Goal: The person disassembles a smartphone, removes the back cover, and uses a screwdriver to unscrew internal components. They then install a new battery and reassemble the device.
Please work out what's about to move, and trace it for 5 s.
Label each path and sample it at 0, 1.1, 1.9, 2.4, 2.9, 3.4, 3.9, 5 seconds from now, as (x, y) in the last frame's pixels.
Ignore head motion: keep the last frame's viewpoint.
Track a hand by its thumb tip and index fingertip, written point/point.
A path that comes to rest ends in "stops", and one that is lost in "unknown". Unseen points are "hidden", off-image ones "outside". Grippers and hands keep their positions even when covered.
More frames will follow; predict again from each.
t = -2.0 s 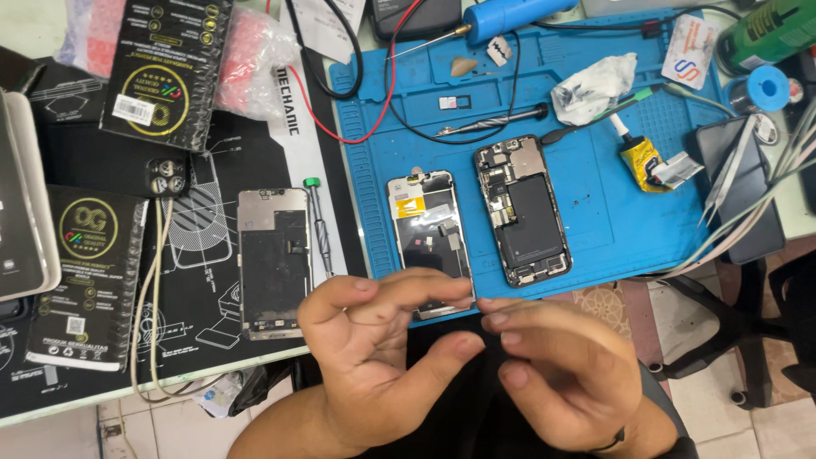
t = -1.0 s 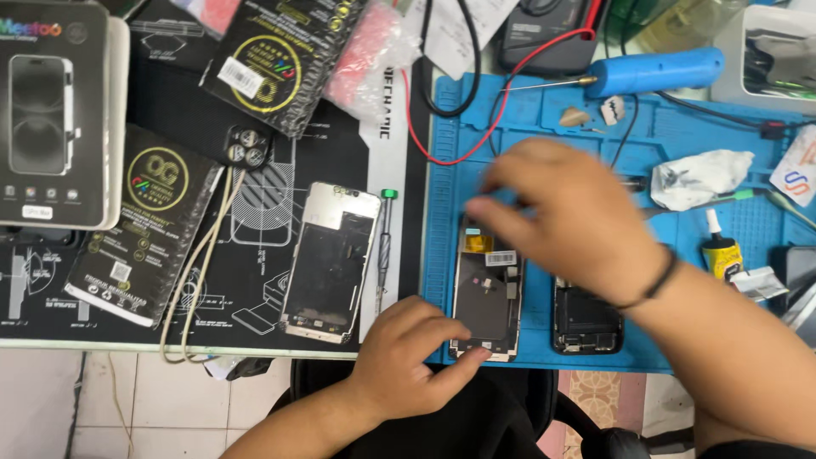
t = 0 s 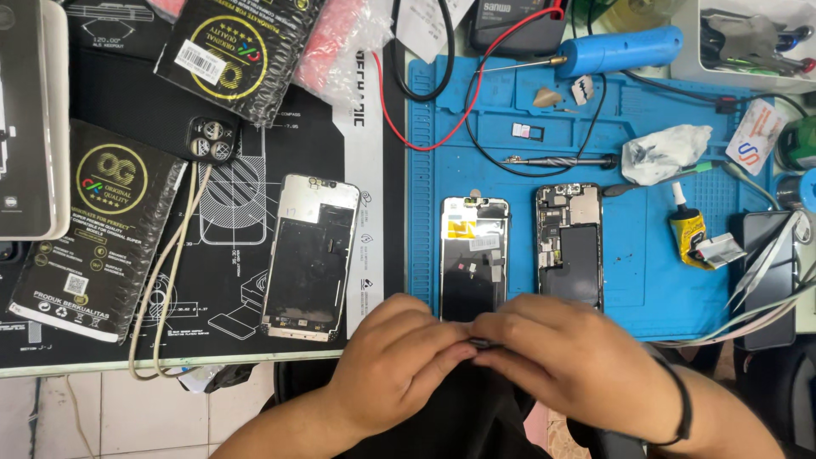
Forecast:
green-capped precision screwdriver: (486, 343) (558, 267) (556, 319) (554, 324) (544, 326) (539, 325) (527, 327) (559, 178)
left hand: (472, 355)/(465, 333) (455, 303)/(404, 242) (463, 343)/(409, 273) (465, 349)/(407, 284) (465, 354)/(405, 289) (460, 353)/(393, 286) (460, 355)/(385, 277) (503, 307)/(471, 204)
right hand: (481, 368)/(477, 334) (597, 256)/(583, 250) (593, 307)/(581, 297) (587, 315)/(575, 305) (581, 316)/(567, 307) (573, 315)/(559, 308) (569, 316)/(547, 314) (567, 178)/(586, 167)

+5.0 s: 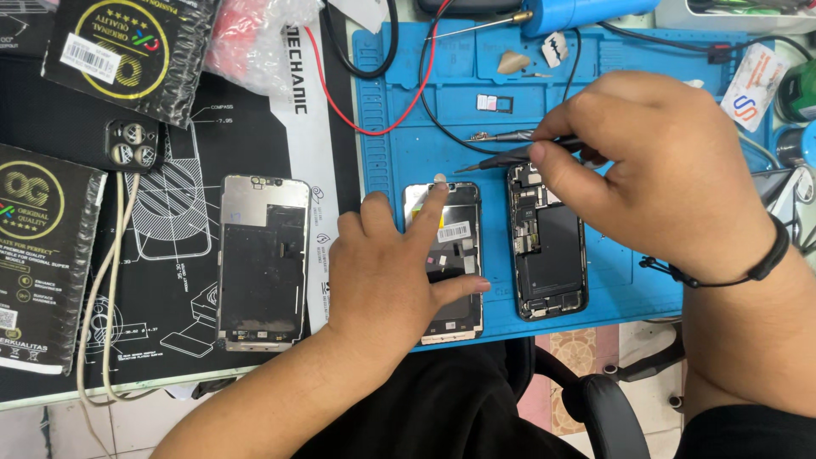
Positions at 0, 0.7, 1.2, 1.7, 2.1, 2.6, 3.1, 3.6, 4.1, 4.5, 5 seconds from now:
green-capped precision screwdriver: (523, 154) (505, 173) (502, 174) (496, 175) (474, 183) (473, 181) (468, 185) (467, 179) (484, 172) (652, 246) (661, 267)
left hand: (480, 294)/(438, 187) (484, 292)/(438, 192) (481, 295)/(436, 193) (482, 294)/(440, 189) (481, 294)/(437, 194) (479, 294)/(437, 191) (481, 298)/(436, 190) (480, 300)/(437, 191) (479, 301)/(436, 191) (432, 285)/(398, 198) unknown
right hand: (533, 154)/(553, 139) (520, 173)/(534, 155) (519, 171)/(536, 157) (510, 170)/(525, 157) (487, 178)/(516, 170) (486, 192)/(511, 167) (478, 187)/(500, 163) (483, 173)/(495, 158) (491, 186)/(510, 157) (620, 255)/(645, 239) (632, 251)/(646, 244)

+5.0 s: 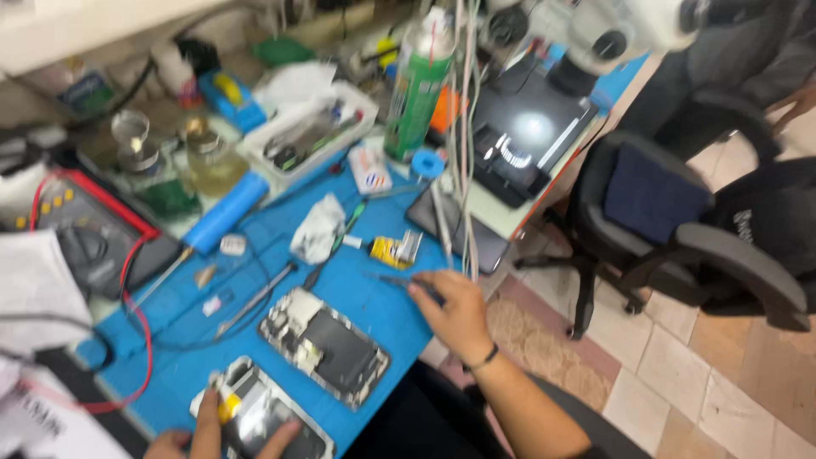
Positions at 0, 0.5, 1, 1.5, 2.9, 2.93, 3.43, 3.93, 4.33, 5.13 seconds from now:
green-capped precision screwdriver: (425, 288) (412, 287) (378, 292) (378, 292) (510, 276) (512, 275) (774, 170) (465, 237) (309, 314) (249, 325)
right hand: (411, 290)/(415, 279) (407, 289)/(417, 277) (267, 374)/(239, 365) (271, 363)/(246, 368) (483, 285)/(474, 272) (513, 283)/(503, 270) (744, 148)/(702, 166) (485, 243)/(450, 239) (325, 323)/(308, 301) (262, 330)/(248, 316)

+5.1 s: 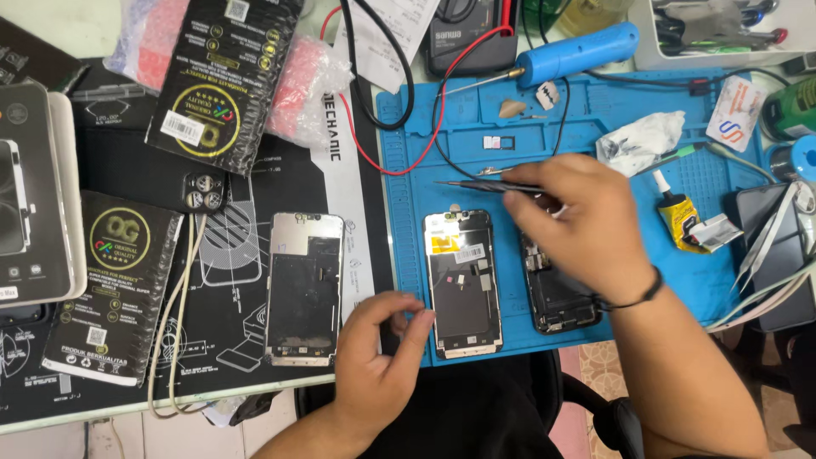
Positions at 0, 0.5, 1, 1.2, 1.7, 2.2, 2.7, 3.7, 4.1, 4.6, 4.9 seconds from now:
green-capped precision screwdriver: (507, 187) (553, 272) (542, 288) (542, 289) (541, 294) (541, 295) (544, 305) (527, 210) (506, 209) (501, 207) (497, 208)
left hand: (430, 320)/(414, 299) (453, 314)/(397, 254) (457, 325)/(400, 257) (455, 323)/(402, 259) (452, 322)/(396, 262) (454, 325)/(400, 268) (458, 327)/(442, 288) (510, 295)/(443, 221) (512, 305)/(443, 222) stops
right hand: (514, 201)/(512, 178) (581, 274)/(571, 260) (568, 286)/(558, 278) (566, 289)/(556, 280) (564, 296)/(554, 284) (563, 300)/(554, 285) (568, 311)/(563, 291) (543, 219)/(547, 199) (518, 217)/(524, 198) (514, 213)/(522, 200) (510, 215)/(518, 202)

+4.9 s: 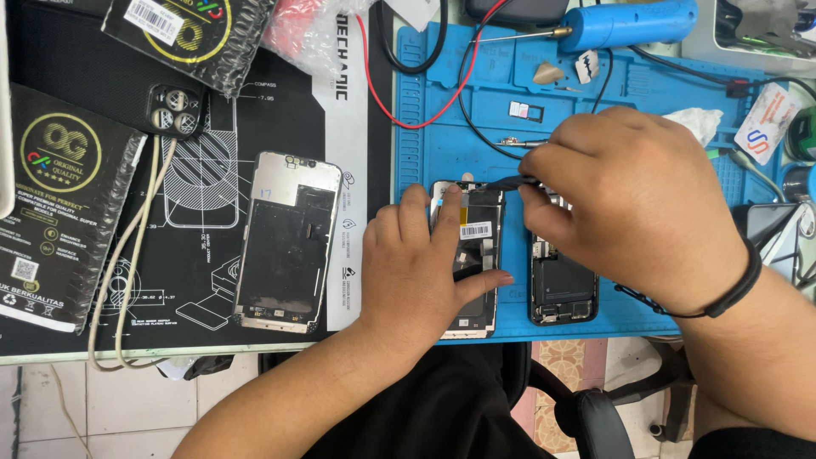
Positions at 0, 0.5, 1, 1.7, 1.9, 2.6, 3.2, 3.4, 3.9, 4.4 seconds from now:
green-capped precision screwdriver: (514, 182) (489, 185) (496, 182) (476, 182) (485, 182) (481, 185) (492, 179) (486, 182) (492, 176) (515, 165)
right hand: (529, 193)/(541, 179) (503, 196)/(526, 168) (522, 199)/(524, 176) (519, 194)/(506, 177) (513, 188)/(508, 172) (493, 199)/(506, 171) (506, 190)/(525, 165) (500, 193)/(529, 166) (501, 187)/(527, 164) (521, 174)/(540, 153)

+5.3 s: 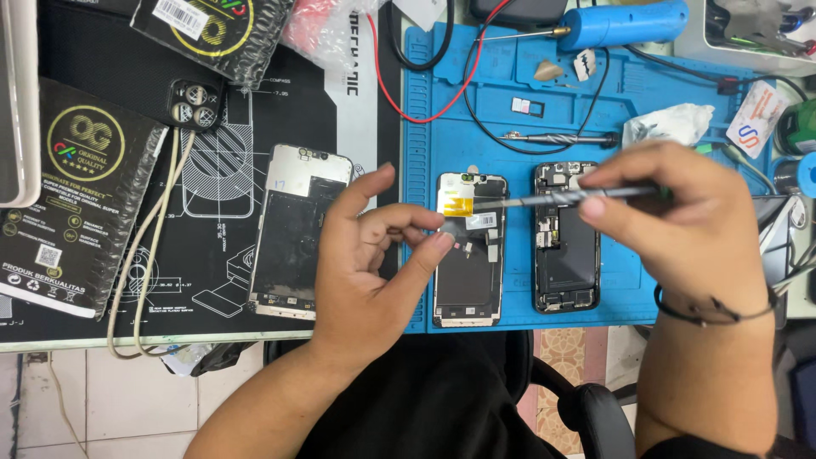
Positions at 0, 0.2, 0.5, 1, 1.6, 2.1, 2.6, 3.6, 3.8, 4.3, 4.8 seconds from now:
green-capped precision screwdriver: (569, 198) (581, 237) (562, 251) (544, 288) (543, 302) (539, 307) (542, 319) (537, 326) (551, 321) (536, 185) (513, 174)
left hand: (445, 247)/(394, 172) (460, 273)/(404, 168) (465, 279)/(412, 167) (459, 295)/(420, 194) (457, 314)/(416, 204) (457, 320)/(420, 209) (459, 335)/(456, 251) (464, 337)/(476, 274) (472, 344)/(446, 246) (466, 294)/(451, 237) (465, 296)/(453, 239)
right hand: (585, 209)/(596, 180) (595, 251)/(608, 227) (575, 266)/(586, 237) (554, 300)/(567, 279) (554, 316)/(570, 291) (549, 320)/(559, 296) (553, 330)/(564, 307) (553, 336)/(560, 311) (565, 327)/(570, 302) (544, 199)/(563, 179) (519, 187)/(534, 167)

